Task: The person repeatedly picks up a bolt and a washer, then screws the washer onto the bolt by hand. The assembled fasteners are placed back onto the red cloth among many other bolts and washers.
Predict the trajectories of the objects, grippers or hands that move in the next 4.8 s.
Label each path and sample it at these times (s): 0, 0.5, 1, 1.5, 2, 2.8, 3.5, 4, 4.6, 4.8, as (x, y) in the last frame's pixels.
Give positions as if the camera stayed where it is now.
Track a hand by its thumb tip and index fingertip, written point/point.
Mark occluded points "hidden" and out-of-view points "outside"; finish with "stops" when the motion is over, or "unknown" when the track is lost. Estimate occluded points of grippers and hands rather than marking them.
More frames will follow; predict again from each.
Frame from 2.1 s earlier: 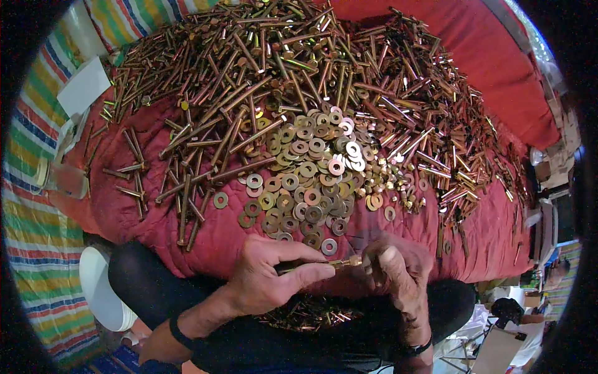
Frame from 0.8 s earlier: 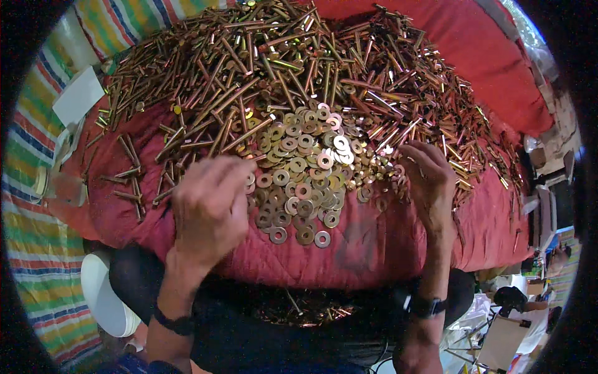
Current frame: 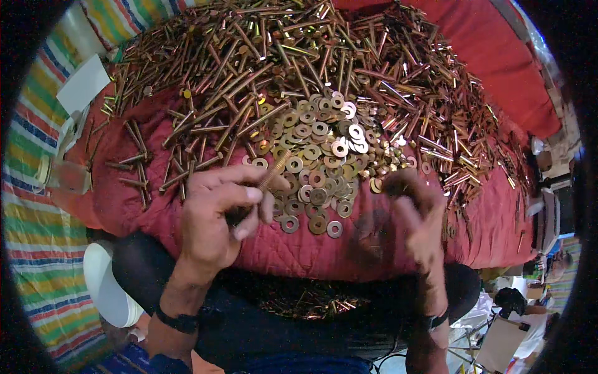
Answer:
long brass bolt: (262, 185) (310, 222) (333, 226) (348, 242) (332, 229) (320, 233) (316, 236) (326, 250) (316, 247) (326, 248)
flat metal washer: hidden (342, 210) (336, 227) (356, 241) hidden hidden hidden hidden hidden hidden
brass sleeve tube: hidden (374, 221) (360, 250) (401, 223) (346, 226) hidden hidden hidden hidden hidden
small brass nut: hidden hidden hidden hidden hidden hidden (361, 236) (350, 248) (355, 242) (360, 244)
left hand: (252, 183)/(280, 184) (310, 226)/(315, 220) (321, 238)/(328, 223) (347, 252)/(347, 240) (322, 214)/(326, 205) (321, 240)/(326, 233) (323, 236)/(322, 245) (323, 246)/(321, 260) (333, 255)/(326, 244) (335, 262)/(327, 245)
right hand: (387, 198)/(386, 177) (351, 219)/(354, 210) (345, 241)/(348, 219) (435, 184)/(424, 201) (368, 206)/(348, 213) (377, 181)/(382, 167) (359, 243)/(359, 220) (360, 256)/(355, 237) (351, 247)/(356, 231) (355, 236)/(360, 240)

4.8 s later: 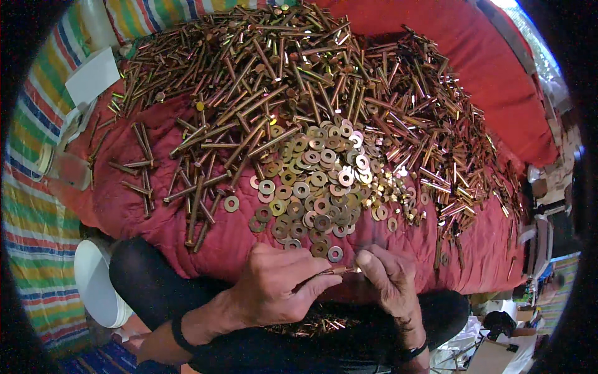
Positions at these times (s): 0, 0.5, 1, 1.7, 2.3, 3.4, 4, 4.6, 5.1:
long brass bolt: (327, 272) (319, 263) (320, 265) (322, 270) hidden hidden hidden hidden hidden
long brass bolt: hidden hidden hidden hidden hidden (281, 202) (305, 233) (310, 239) (328, 244)
flat metal washer: hidden hidden hidden hidden hidden hidden (332, 216) (335, 225) (333, 243)
left hand: (334, 285)/(328, 269) (330, 270)/(324, 264) (331, 274)/(328, 267) (330, 275)/(329, 273) (246, 184)/(248, 157) (269, 198)/(289, 194) (300, 238)/(311, 232) (307, 245)/(314, 239) (316, 257)/(321, 242)
right hand: (355, 261)/(358, 265) (354, 270)/(363, 249) (373, 267)/(373, 257) (346, 274)/(350, 254) (418, 186)/(426, 173) (349, 223)/(357, 209) (360, 222)/(357, 200) (353, 232)/(359, 223) (345, 251)/(346, 233)

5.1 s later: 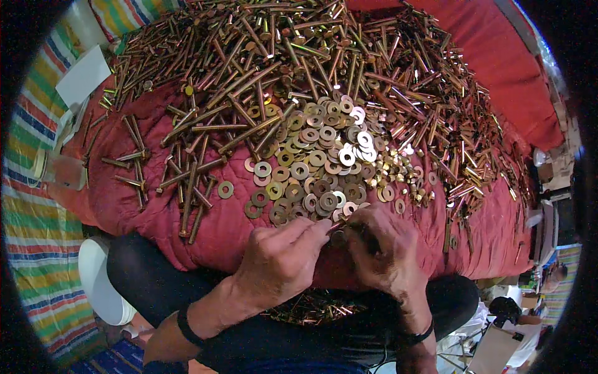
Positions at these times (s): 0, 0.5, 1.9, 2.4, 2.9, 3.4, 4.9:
long brass bolt: (332, 229) (320, 227) (350, 248) (318, 235) (332, 246) (332, 258) (316, 228)
left hand: (319, 243)/(323, 227) (317, 237)/(320, 222) (349, 254)/(356, 242) (328, 252)/(332, 228) (333, 255)/(337, 240) (316, 263)/(319, 254) (309, 236)/(321, 221)
right hand: (350, 235)/(350, 216) (373, 229)/(368, 207) (397, 222)/(404, 201) (397, 215)/(400, 198) (375, 236)/(381, 210) (332, 269)/(326, 248) (380, 199)/(390, 179)

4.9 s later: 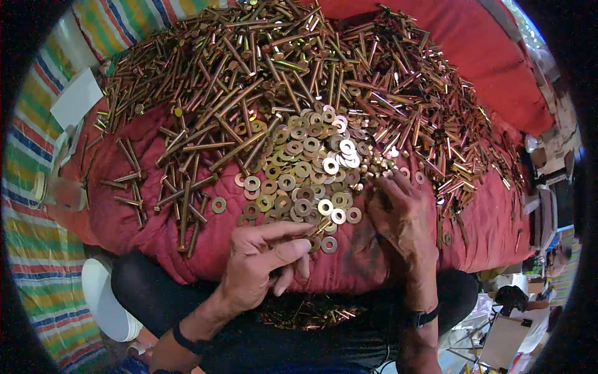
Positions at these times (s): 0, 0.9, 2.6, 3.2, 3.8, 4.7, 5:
long brass bolt: (306, 236) (307, 235) (307, 252) (308, 254) (309, 258) hidden hidden
left hand: (300, 243)/(311, 229) (306, 240)/(313, 230) (319, 260)/(313, 253) (322, 265)/(318, 259) (321, 264)/(320, 263) (252, 203)/(254, 182) (222, 162)/(225, 144)
right hand: (369, 202)/(376, 182) (371, 190)/(374, 175) (346, 257)/(355, 230) (350, 254)/(358, 238) (339, 269)/(348, 244) (430, 173)/(434, 153) (430, 165)/(432, 152)

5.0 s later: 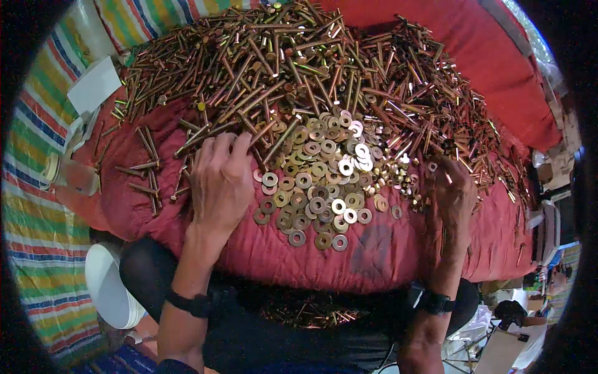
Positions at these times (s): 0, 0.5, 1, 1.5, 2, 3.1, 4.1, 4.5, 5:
long brass bolt: (256, 137) (287, 172) (326, 226) (336, 238) (348, 251) (328, 237) (323, 241) (331, 248) (323, 252)
flat metal washer: hidden hidden (359, 213) (340, 239) (358, 249) hidden hidden hidden hidden
brass sleeve tube: hidden hidden (375, 214) (367, 260) (391, 225) hidden hidden hidden hidden
left hand: (241, 157)/(245, 140) (270, 172)/(274, 165) (326, 231)/(335, 224) (330, 244)/(334, 228) (350, 259)/(349, 249) (330, 242)/(333, 229) (331, 243)/(332, 242) (326, 246)/(328, 256) (336, 254)/(332, 246)
right hand: (439, 173)/(441, 161) (370, 226)/(370, 206) (367, 225)/(368, 208) (350, 249)/(350, 231) (424, 198)/(402, 188) (399, 201)/(398, 200) (402, 207)/(401, 192) (358, 258)/(362, 240) (358, 257)/(363, 235)

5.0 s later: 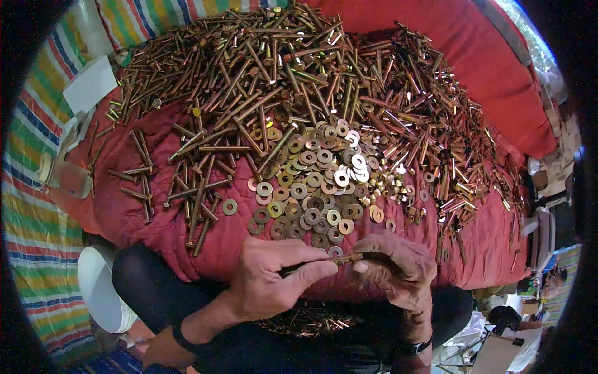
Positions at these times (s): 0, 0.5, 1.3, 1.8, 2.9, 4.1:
long brass bolt: (277, 150) (277, 150) (277, 150) (277, 150) (279, 146) (323, 232)
left hand: (330, 266)/(327, 258) (328, 265)/(327, 267) (329, 267)/(327, 261) (328, 267)/(328, 263) (282, 185)/(284, 161) (320, 256)/(321, 231)
right hand: (353, 269)/(359, 247) (351, 267)/(359, 248) (351, 270)/(362, 247) (349, 272)/(362, 250) (434, 176)/(440, 170) (422, 182)/(426, 167)

